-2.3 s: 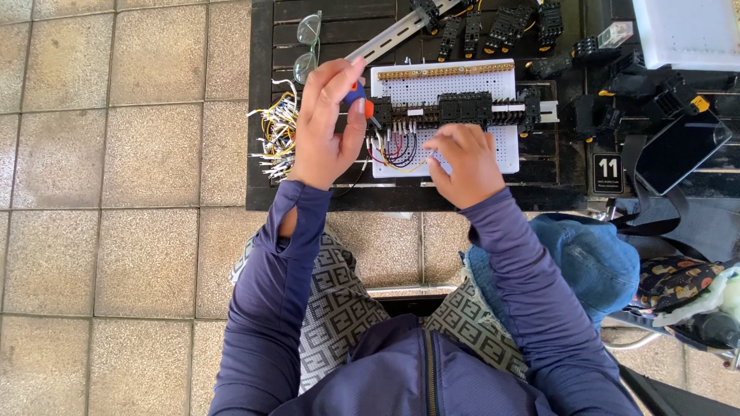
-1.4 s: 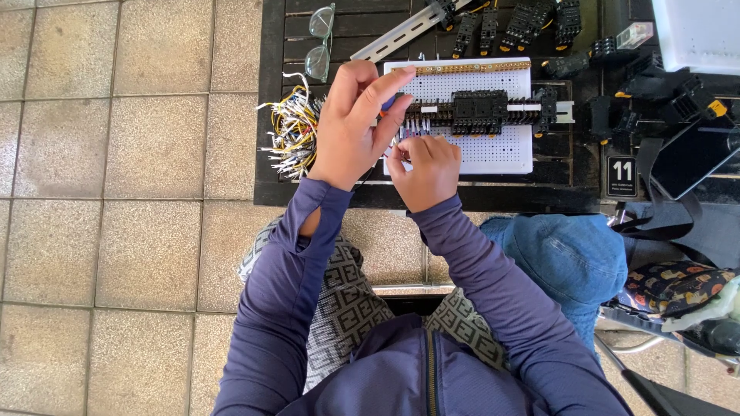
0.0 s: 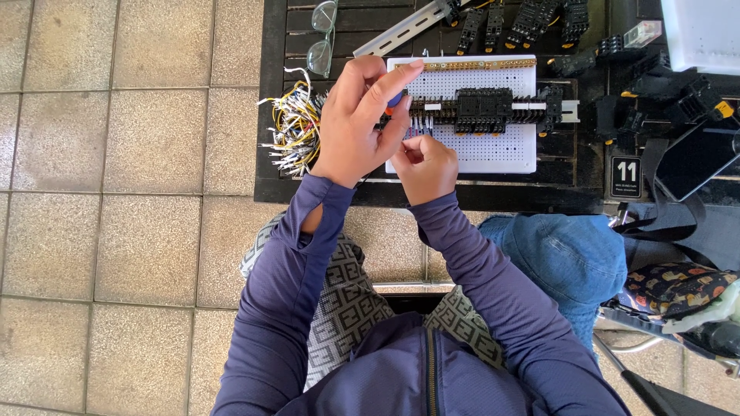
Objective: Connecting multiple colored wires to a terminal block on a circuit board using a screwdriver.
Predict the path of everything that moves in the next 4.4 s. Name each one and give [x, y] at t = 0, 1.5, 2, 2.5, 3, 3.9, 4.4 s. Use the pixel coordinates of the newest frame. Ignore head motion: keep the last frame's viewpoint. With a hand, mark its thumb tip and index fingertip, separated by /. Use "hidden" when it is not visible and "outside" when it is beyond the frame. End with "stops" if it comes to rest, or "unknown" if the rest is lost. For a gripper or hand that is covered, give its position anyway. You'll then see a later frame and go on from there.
orange and blue screwdriver: [395, 99] [392, 91] [395, 88] [402, 91] [417, 85] [408, 89] [439, 98]
left hand: [399, 93]/[413, 64] [409, 97]/[407, 65] [402, 83]/[408, 63] [405, 94]/[423, 78] [414, 99]/[435, 83] [406, 95]/[417, 66] [434, 102]/[446, 74]
right hand: [399, 149]/[404, 157] [398, 140]/[399, 153] [396, 141]/[400, 154] [393, 148]/[403, 151] [445, 162]/[449, 157] [443, 141]/[465, 130] [447, 137]/[461, 126]

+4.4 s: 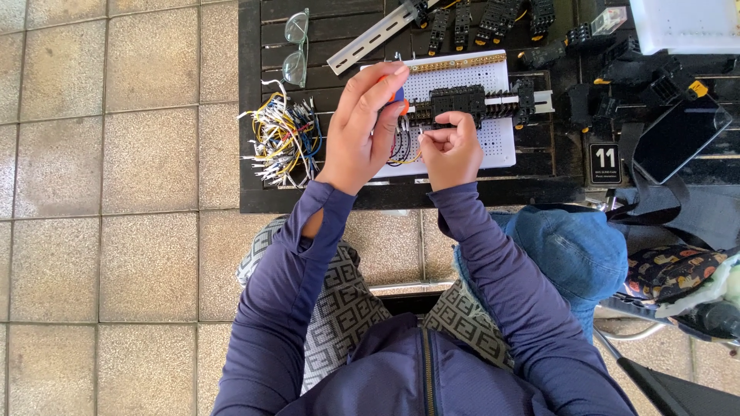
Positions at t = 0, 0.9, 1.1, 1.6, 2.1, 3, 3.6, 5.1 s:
orange and blue screwdriver: [400, 98] [415, 89] [415, 90] [409, 102] [422, 94] [420, 93] [423, 101] [431, 91]
left hand: [397, 102]/[403, 74] [410, 91]/[423, 63] [408, 92]/[423, 65] [431, 94]/[426, 73] [421, 100]/[440, 48] [416, 105]/[439, 53] [434, 96]/[445, 66] [456, 93]/[452, 53]
right hand: [423, 136]/[436, 124] [415, 135]/[431, 119] [415, 135]/[431, 119] [415, 132]/[431, 116] [414, 124]/[430, 113] [413, 125]/[424, 105] [417, 124]/[424, 106] [413, 126]/[417, 119]

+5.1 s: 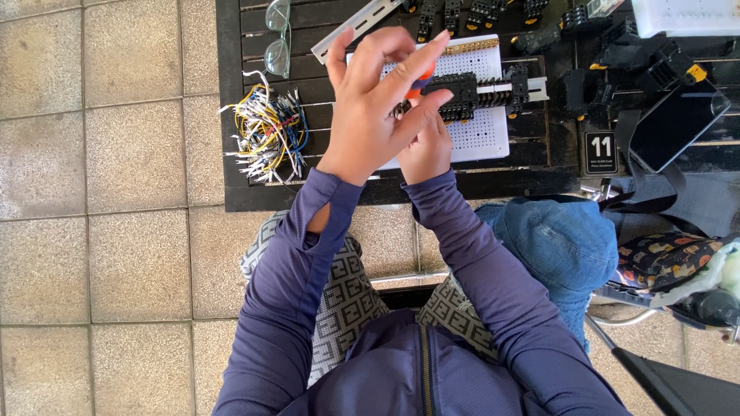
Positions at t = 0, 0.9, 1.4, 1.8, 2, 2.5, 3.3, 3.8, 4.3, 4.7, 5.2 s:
orange and blue screwdriver: [420, 82] [411, 78] [409, 72] [418, 79] [412, 83] [412, 81] [329, 67] [314, 81] [333, 93] [334, 89] [212, 81]
yellow wire: hidden [388, 154] [387, 155] hidden hidden hidden [395, 138] stops
left hand: [446, 84]/[441, 40] [424, 72]/[435, 54] [407, 72]/[420, 36] [413, 83]/[431, 47] [430, 90]/[431, 47] [435, 87]/[433, 57] [332, 62]/[323, 24] [317, 81]/[305, 43] [336, 94]/[342, 60] [350, 91]/[340, 40] [209, 63]/[146, 49]
right hand: [403, 117]/[408, 111] [417, 126]/[409, 114] [412, 118]/[408, 100] [415, 120]/[407, 111] [411, 130]/[415, 133] [366, 180]/[375, 154] [382, 165]/[364, 144] [376, 170]/[363, 143] [375, 171]/[364, 145] [340, 189]/[332, 174] [326, 174]/[310, 165]

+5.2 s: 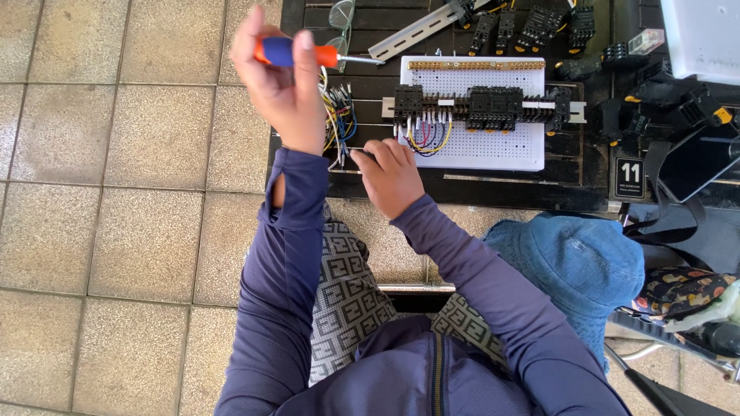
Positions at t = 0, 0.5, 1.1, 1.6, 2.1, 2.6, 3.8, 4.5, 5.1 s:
orange and blue screwdriver: [303, 53] [276, 48] [266, 57] [299, 79] [330, 112] [416, 155] [379, 120] [360, 128] [360, 114]
white wire: hidden hidden [372, 89] [377, 122] [362, 160] hidden [378, 170] [372, 168] [379, 171]
left hand: [304, 37]/[256, 15] [270, 30]/[225, 9] [236, 44]/[221, 35] [311, 91]/[319, 72] [339, 119]/[326, 125] [430, 152]/[419, 151] [401, 117]/[398, 120] [387, 94]/[387, 101] [367, 92]/[376, 67]
right hand: [368, 165]/[356, 153] [353, 131]/[348, 125] [384, 118]/[385, 117] [407, 134]/[410, 134] [383, 165]/[388, 162] [425, 128]/[425, 124] [407, 137]/[410, 142] [410, 135]/[413, 140] [406, 132]/[411, 148]

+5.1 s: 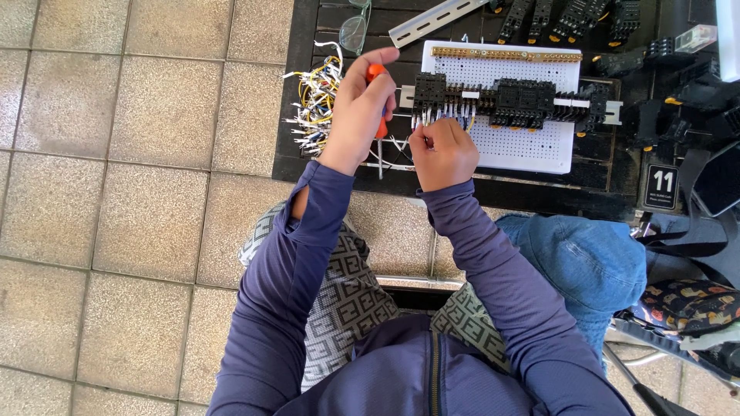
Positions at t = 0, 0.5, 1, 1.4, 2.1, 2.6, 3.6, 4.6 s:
orange and blue screwdriver: [378, 106] [372, 73] [393, 60] [454, 68] [448, 49] [441, 53] [447, 50] [449, 66]
black wire: hidden hidden hidden hidden hidden hidden [417, 139] [470, 134]
left hand: [388, 83]/[398, 55] [376, 55]/[357, 13] [402, 55]/[386, 18] [458, 72]/[490, 26] [465, 50]/[475, 10] [435, 50]/[463, 11] [451, 54]/[468, 16] [458, 70]/[460, 33]
right hand: [425, 127]/[429, 145] [425, 123]/[431, 141] [422, 121]/[429, 140] [431, 125]/[436, 143] [429, 128]/[430, 141] [426, 123]/[428, 139] [421, 135]/[423, 128] [498, 124]/[517, 107]

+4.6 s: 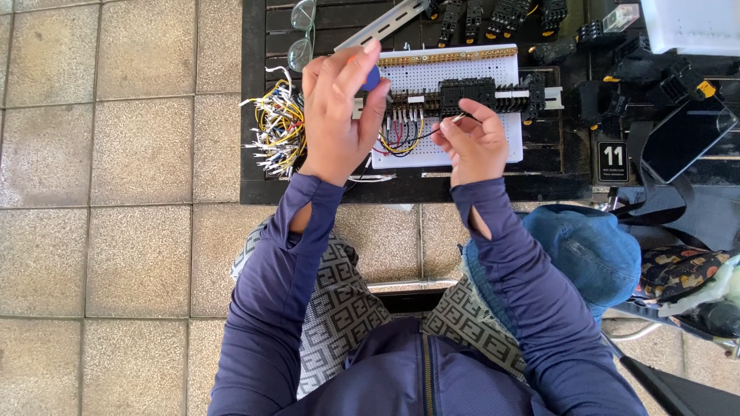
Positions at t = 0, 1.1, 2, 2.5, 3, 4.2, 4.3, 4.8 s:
orange and blue screwdriver: [371, 79] [424, 68] [429, 65] [439, 63] [431, 68] [451, 55] [452, 57] [441, 67]
black wire: [421, 136] [405, 155] stops
left hand: [383, 80]/[371, 48] [433, 73]/[436, 34] [455, 67]/[465, 43] [427, 71]/[466, 36] [448, 61]/[465, 40] [439, 59]/[467, 32] [437, 59]/[469, 28] [457, 57]/[470, 32]
right hand: [445, 123]/[462, 105] [427, 123]/[436, 127] [427, 124]/[441, 130] [430, 129]/[442, 129] [430, 122]/[439, 125] [434, 127]/[441, 106] stops

